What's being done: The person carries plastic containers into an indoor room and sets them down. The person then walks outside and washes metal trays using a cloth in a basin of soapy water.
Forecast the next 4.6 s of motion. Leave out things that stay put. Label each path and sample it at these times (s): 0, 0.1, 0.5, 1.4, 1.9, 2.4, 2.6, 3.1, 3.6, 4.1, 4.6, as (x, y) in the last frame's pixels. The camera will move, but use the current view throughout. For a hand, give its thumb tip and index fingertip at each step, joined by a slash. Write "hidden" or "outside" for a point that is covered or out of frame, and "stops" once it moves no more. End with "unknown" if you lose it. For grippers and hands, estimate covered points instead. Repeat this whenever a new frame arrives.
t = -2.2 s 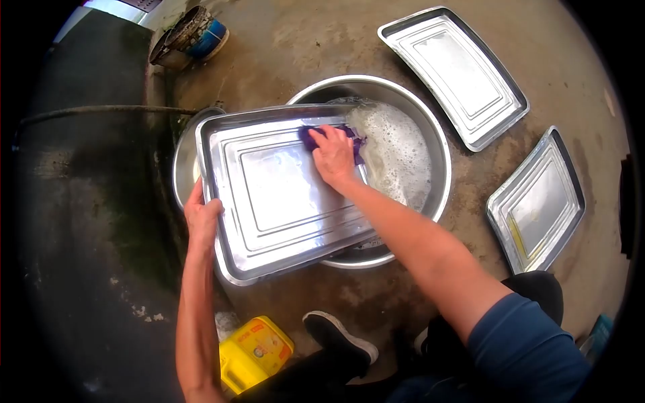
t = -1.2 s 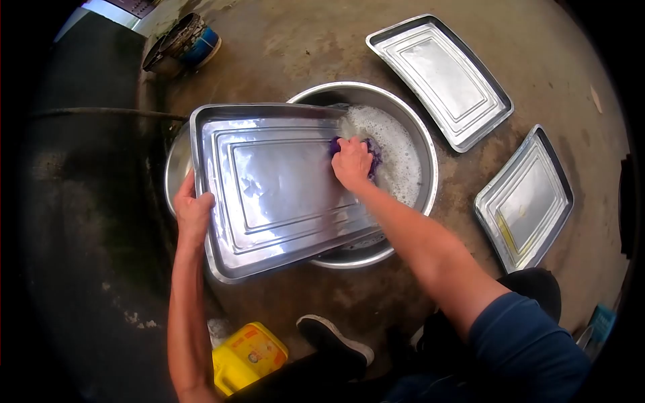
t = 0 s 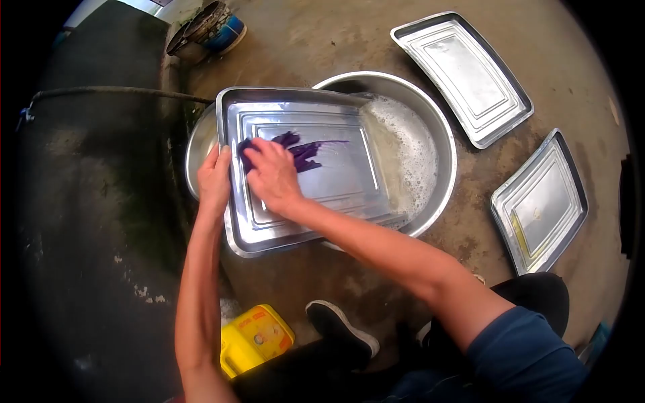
rectangular metal tray: (307, 166) (308, 167) (307, 166) (307, 172) (306, 171) (301, 171) (299, 172) (291, 177) (297, 179) (296, 185) (303, 190)
purple cloth: (277, 154) (269, 170) (279, 201) (283, 208) (348, 203) (380, 161) (331, 168) (229, 137) (212, 109) (318, 109) (261, 159)
left hand: (225, 148)/(228, 142) (224, 148)/(225, 144) (224, 149)/(231, 144) (227, 167)/(234, 163) (222, 167)/(239, 161) (216, 166)/(244, 163) (210, 166)/(238, 153) (253, 212)/(233, 146) (255, 229)/(234, 162) (254, 236)/(235, 178) (223, 202)/(242, 189)
right hand: (256, 171)/(252, 152) (245, 197)/(239, 177) (270, 230)/(258, 226) (254, 240)/(255, 238) (333, 201)/(335, 198) (373, 173)/(378, 156) (324, 161)/(325, 149) (223, 142)/(224, 127) (206, 108)/(214, 101) (315, 100)/(325, 102) (251, 143)/(254, 141)

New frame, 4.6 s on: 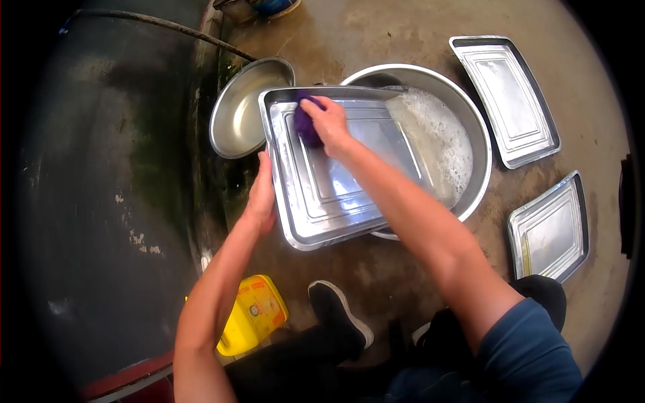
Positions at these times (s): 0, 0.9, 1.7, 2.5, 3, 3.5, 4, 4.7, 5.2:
purple cloth: (308, 121) (280, 234) (309, 240) (311, 223) (290, 218) (299, 222) (307, 211) (302, 207) (308, 214)
left hand: (262, 153)/(282, 146) (278, 136)/(296, 135) (276, 130)/(283, 117) (278, 133)/(278, 118) (276, 137)/(268, 123) (279, 137)/(271, 122) (277, 139)/(277, 122) (277, 134)/(280, 121) (277, 133)/(285, 122)
right hand: (304, 102)/(305, 102) (284, 240)/(282, 229) (297, 241)/(302, 228) (301, 228)/(305, 215) (278, 215)/(296, 203) (292, 232)/(298, 212) (282, 198)/(296, 196) (277, 196)/(294, 191) (279, 211)/(297, 206)

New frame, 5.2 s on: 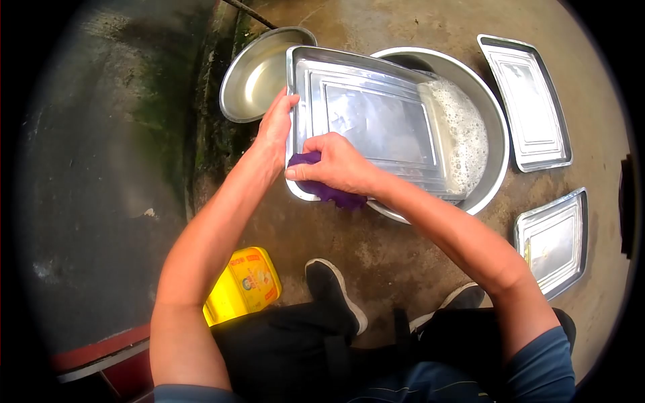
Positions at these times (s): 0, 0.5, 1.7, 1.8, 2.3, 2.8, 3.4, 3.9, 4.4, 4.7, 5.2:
rectangular metal tray: (370, 125) (369, 126) (369, 128) (368, 129) (368, 136) (376, 126) (358, 110) (368, 114) (365, 111) (358, 112) (352, 107)
purple cloth: (322, 182) (323, 183) (325, 178) (352, 162) (420, 158) (316, 171) (425, 186) (330, 158) (432, 173) (427, 140) (417, 131)
left hand: (298, 93)/(306, 86) (297, 98)/(311, 98) (295, 101)/(305, 108) (295, 104)/(303, 111) (300, 158)/(298, 156) (294, 141)/(293, 124) (278, 125)/(281, 106) (287, 130)/(289, 109) (274, 127)/(281, 105) (261, 129)/(272, 105) (259, 119)/(270, 98)
right hand: (291, 175)/(311, 173) (291, 179)/(307, 174) (302, 178)/(315, 173) (337, 149)/(349, 147) (423, 142)/(432, 142) (321, 184)/(326, 173) (418, 177)/(427, 174) (333, 169)/(345, 161) (429, 163)/(440, 163) (432, 125)/(441, 129) (417, 144)/(420, 133)

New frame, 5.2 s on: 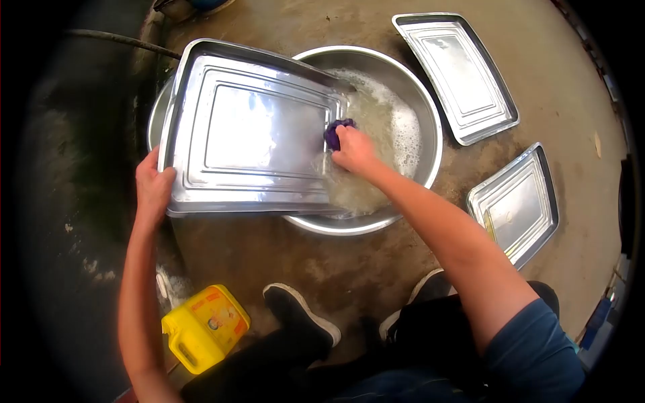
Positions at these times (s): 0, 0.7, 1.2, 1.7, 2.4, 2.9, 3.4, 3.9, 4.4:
rectangular metal tray: (257, 132) (264, 125) (282, 131) (269, 128) (266, 124) (262, 127) (263, 131) (261, 134) (266, 136)
purple cloth: (338, 134) (218, 172) (314, 102) (331, 94) (310, 93) (332, 92) (341, 127) (334, 185) (226, 170)
left hand: (169, 171)/(176, 145) (173, 144)/(187, 147) (191, 177)/(198, 150) (172, 174)/(179, 148) (168, 171)/(174, 142) (168, 176)/(171, 148) (167, 180)/(174, 151) (168, 178)/(177, 150) (173, 183)/(181, 157)
right hand: (340, 148)/(341, 135) (211, 186)/(218, 168) (312, 113)/(318, 104) (342, 101)/(337, 91) (316, 105)/(318, 89) (335, 105)/(334, 93) (338, 125)/(342, 124) (332, 180)/(336, 176) (228, 183)/(236, 173)

